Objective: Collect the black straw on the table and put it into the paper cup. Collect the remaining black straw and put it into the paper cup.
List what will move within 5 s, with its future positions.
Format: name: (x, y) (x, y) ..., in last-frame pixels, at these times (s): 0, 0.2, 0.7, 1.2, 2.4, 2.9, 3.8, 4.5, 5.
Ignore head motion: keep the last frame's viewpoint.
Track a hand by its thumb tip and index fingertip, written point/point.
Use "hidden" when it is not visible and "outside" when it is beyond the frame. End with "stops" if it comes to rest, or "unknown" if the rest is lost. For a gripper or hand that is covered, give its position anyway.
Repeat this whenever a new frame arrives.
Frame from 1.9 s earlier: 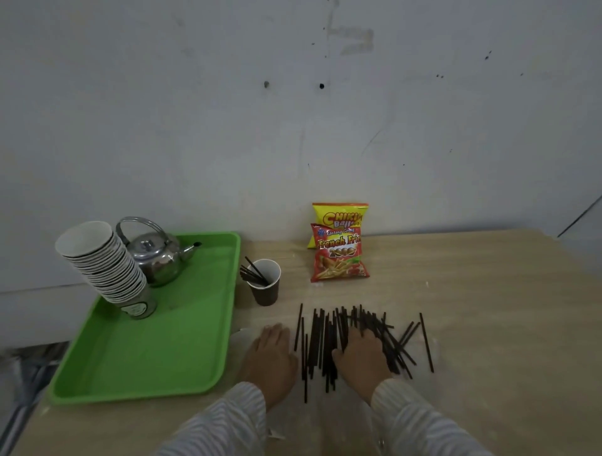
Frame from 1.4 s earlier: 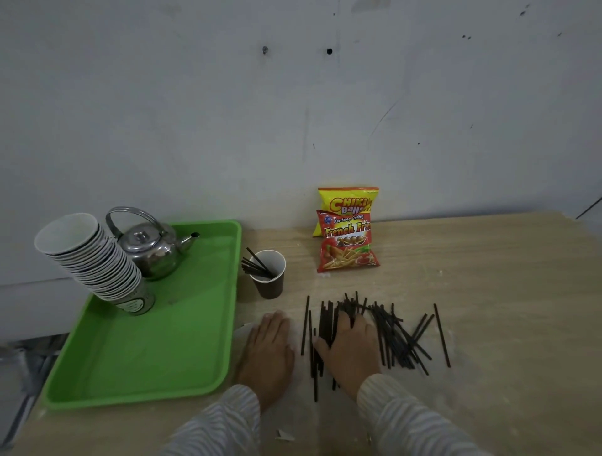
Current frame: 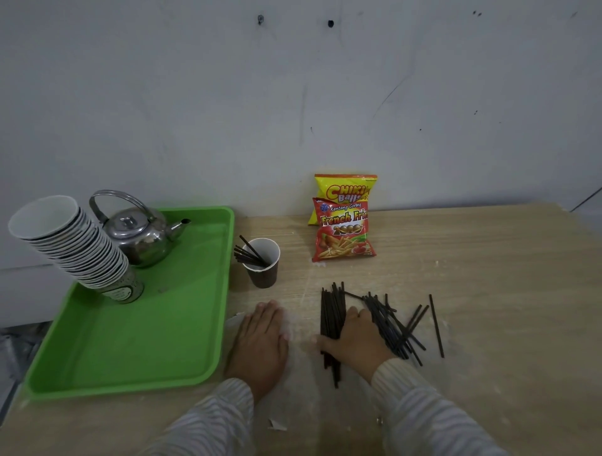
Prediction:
bundle of black straws: (332, 326) (328, 317) (317, 316) (329, 304) (314, 231) (280, 217) (272, 248) stops
left hand: (284, 330)/(280, 301) (284, 331)/(280, 302) (283, 329)/(280, 300) (283, 330)/(280, 301) (258, 281)/(246, 270) (246, 251)/(246, 233) (246, 252)/(238, 234) (291, 337)/(287, 308) (325, 331)/(317, 302)
right hand: (312, 336)/(352, 306) (327, 317)/(337, 308) (324, 320)/(324, 319) (336, 313)/(333, 312) (289, 217)/(285, 231) (255, 205)/(260, 230) (275, 203)/(267, 206) (315, 331)/(314, 332) (371, 327)/(362, 319)

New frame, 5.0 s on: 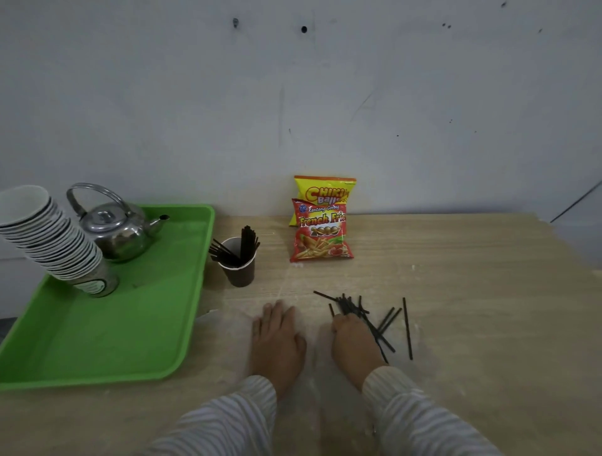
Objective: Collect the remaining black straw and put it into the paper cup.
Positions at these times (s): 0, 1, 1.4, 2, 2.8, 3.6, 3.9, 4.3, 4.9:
bundle of black straws: (367, 322) (349, 323) (337, 319) (347, 331) (331, 327) (353, 314) (356, 298) (291, 283) (242, 241)
left hand: (297, 330)/(291, 301) (302, 327)/(294, 302) (301, 328)/(294, 304) (302, 326)/(294, 300) (297, 327)/(292, 299) (298, 327)/(291, 299) (310, 300)/(311, 294) (267, 287)/(282, 279) (224, 265)/(216, 244)
right hand: (343, 327)/(335, 320) (330, 295)/(338, 291) (320, 284)/(324, 285) (337, 309)/(348, 318) (335, 320)/(335, 318) (344, 305)/(340, 303) (345, 268)/(339, 282) (281, 258)/(277, 289) (224, 228)/(228, 238)

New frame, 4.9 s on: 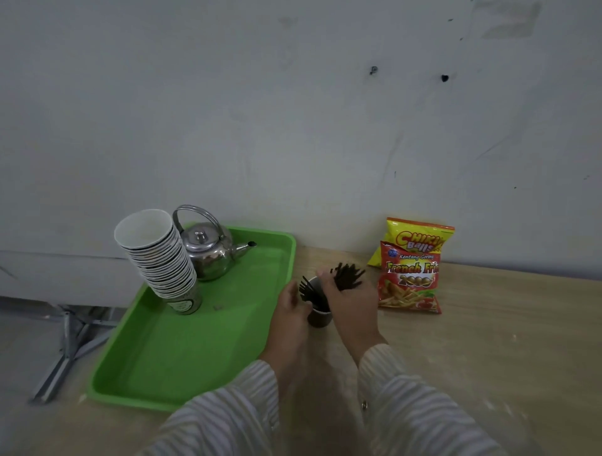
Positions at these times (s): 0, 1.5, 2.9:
bundle of black straws: (340, 287) (326, 288) (319, 234)
brown paper cup: (319, 306) (322, 305) (316, 252)
left hand: (311, 306)/(303, 281) (315, 306)/(321, 278) (304, 253)/(306, 239)
right hand: (320, 270)/(323, 280) (345, 262)/(346, 247) (334, 249)/(326, 247)

